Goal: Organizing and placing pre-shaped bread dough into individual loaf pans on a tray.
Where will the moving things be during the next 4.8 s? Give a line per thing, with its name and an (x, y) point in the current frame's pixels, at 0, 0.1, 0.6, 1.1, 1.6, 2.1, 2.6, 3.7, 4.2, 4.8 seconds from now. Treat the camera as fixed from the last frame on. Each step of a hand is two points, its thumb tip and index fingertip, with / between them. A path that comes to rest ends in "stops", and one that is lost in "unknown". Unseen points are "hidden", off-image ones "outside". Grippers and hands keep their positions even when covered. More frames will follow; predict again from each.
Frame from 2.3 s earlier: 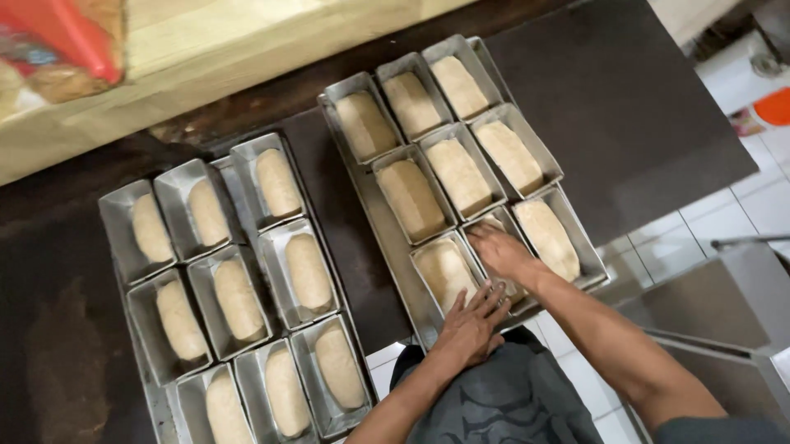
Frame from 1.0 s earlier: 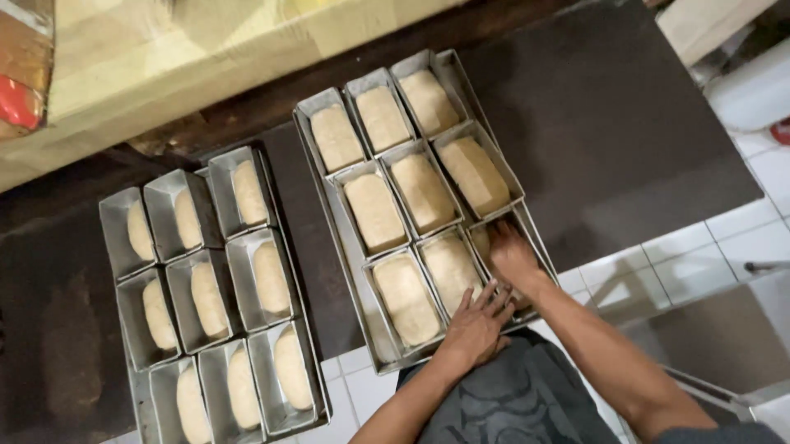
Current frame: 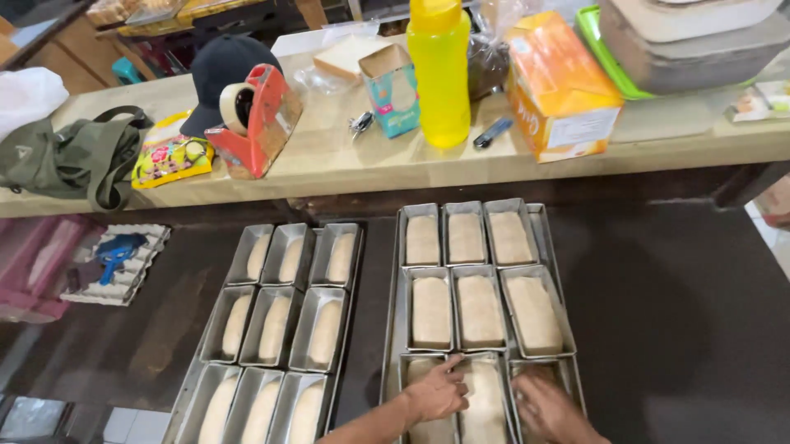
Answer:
metal loaf pan with dough: (423, 401) (425, 403) outside (354, 438) (409, 412) (428, 393) stops
metal loaf pan with dough: (483, 401) (481, 399) (455, 403) outside (465, 434) (479, 394) stops
metal loaf pan with dough: (546, 405) (544, 400) (534, 383) (509, 422) (541, 426) (543, 409) stops
left hand: (456, 405)/(452, 406) (456, 407)/(449, 406) (433, 435)/(432, 436) outside (436, 420)/(430, 423) (477, 424)/(453, 394) outside outside outside/(465, 428) unknown
right hand: (519, 406)/(508, 387) (520, 422)/(510, 410) (524, 409)/(511, 405) (506, 400)/(513, 394) (564, 421)/(576, 425) (540, 402)/(530, 377) (525, 402)/(517, 379) (535, 399)/(522, 373) (493, 391)/(487, 369) (475, 409)/(468, 389)

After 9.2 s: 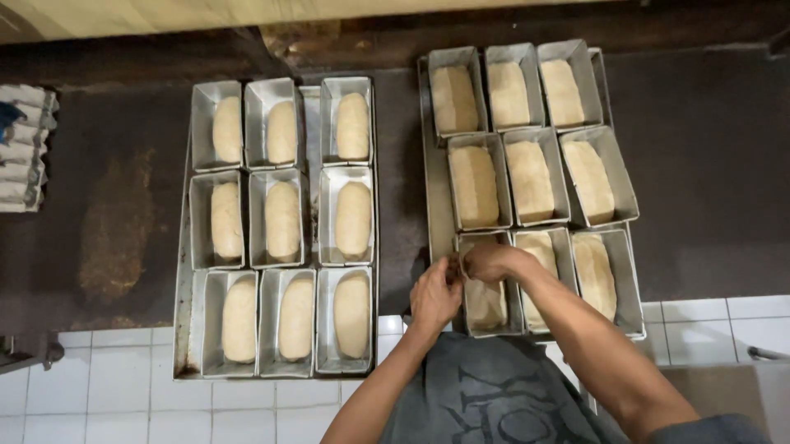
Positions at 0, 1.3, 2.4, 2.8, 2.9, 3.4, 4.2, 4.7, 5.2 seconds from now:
left hand: (457, 282)/(446, 260) (458, 278)/(452, 257) (509, 296)/(511, 270) (525, 308)/(524, 279) (526, 304)/(524, 279) (526, 304)/(526, 281) (532, 311)/(531, 278) (595, 320)/(592, 275) (595, 322)/(589, 274)
right hand: (475, 284)/(475, 283) (484, 301)/(486, 300) (524, 300)/(520, 293) (522, 288)/(524, 289) (515, 272)/(516, 271) (529, 300)/(527, 301) (541, 317)/(534, 316) (576, 315)/(578, 302) (559, 269)/(554, 267)

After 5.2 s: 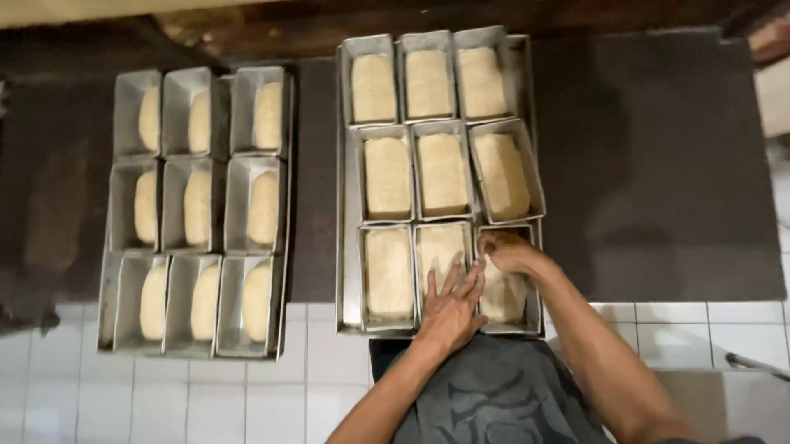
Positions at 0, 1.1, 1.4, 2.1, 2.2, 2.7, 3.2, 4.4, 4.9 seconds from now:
left hand: (482, 315)/(480, 266) (483, 318)/(482, 270) (483, 315)/(483, 266) (484, 320)/(484, 270) (483, 319)/(483, 269) (482, 318)/(482, 268) (414, 275)/(409, 276) (422, 266)/(412, 269) (477, 304)/(475, 274)
right hand: (482, 259)/(480, 257) (487, 255)/(485, 253) (500, 280)/(501, 278) (485, 295)/(485, 287) (481, 285)/(479, 277) (485, 249)/(484, 246) (487, 283)/(479, 276) (523, 275)/(529, 266) (483, 297)/(489, 292)

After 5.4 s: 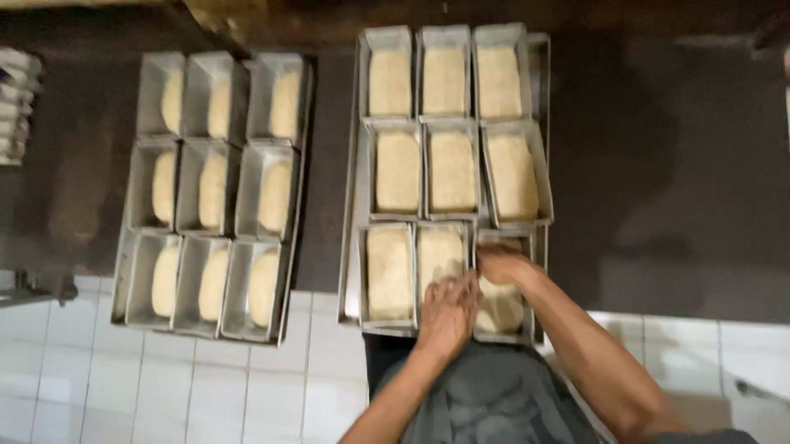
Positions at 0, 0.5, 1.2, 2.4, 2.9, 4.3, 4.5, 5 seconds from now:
metal tray of loaf pans with flattened dough: (448, 181) (448, 181) (448, 181) (448, 181) (448, 181) (489, 207) (520, 207) (609, 202)
left hand: (478, 311)/(479, 288) (413, 283)/(411, 273) (407, 284)/(401, 270) (351, 277)/(349, 264) (351, 280)/(349, 265) (381, 212)/(384, 206) (414, 209)/(421, 199) (503, 231)/(498, 203)
right hand: (483, 258)/(485, 256) (451, 260)/(451, 260) (423, 283)/(424, 279) (383, 313)/(392, 309) (389, 261)/(396, 261) (601, 358)/(601, 351) (634, 358)/(636, 355) (735, 317)/(753, 321)

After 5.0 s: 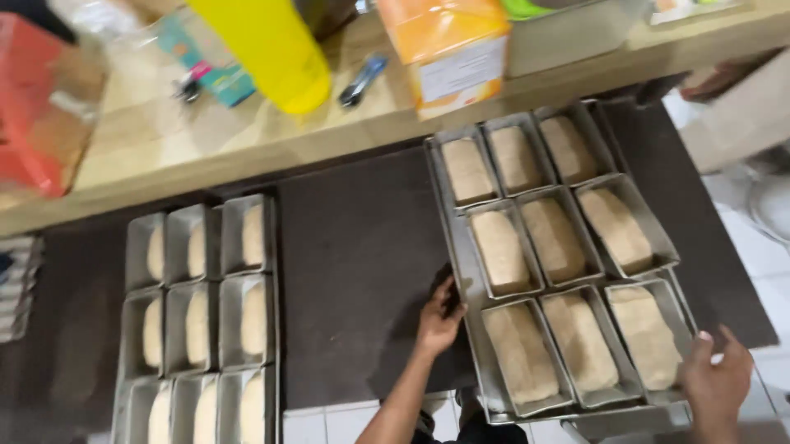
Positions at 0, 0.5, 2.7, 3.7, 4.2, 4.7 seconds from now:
metal tray of loaf pans with flattened dough: (558, 253) (545, 240) stops
metal tray of loaf pans with rounded dough: (197, 331) (197, 331) (336, 302) (297, 288) stops
left hand: (463, 306)/(452, 280) (282, 407)/(276, 387) outside/(253, 439) (238, 380)/(239, 367) stops
right hand: (705, 344)/(725, 343) (545, 361)/(560, 345) (462, 400)/(463, 395) (297, 363)/(309, 350) (298, 385)/(306, 383) (283, 383)/(290, 375)

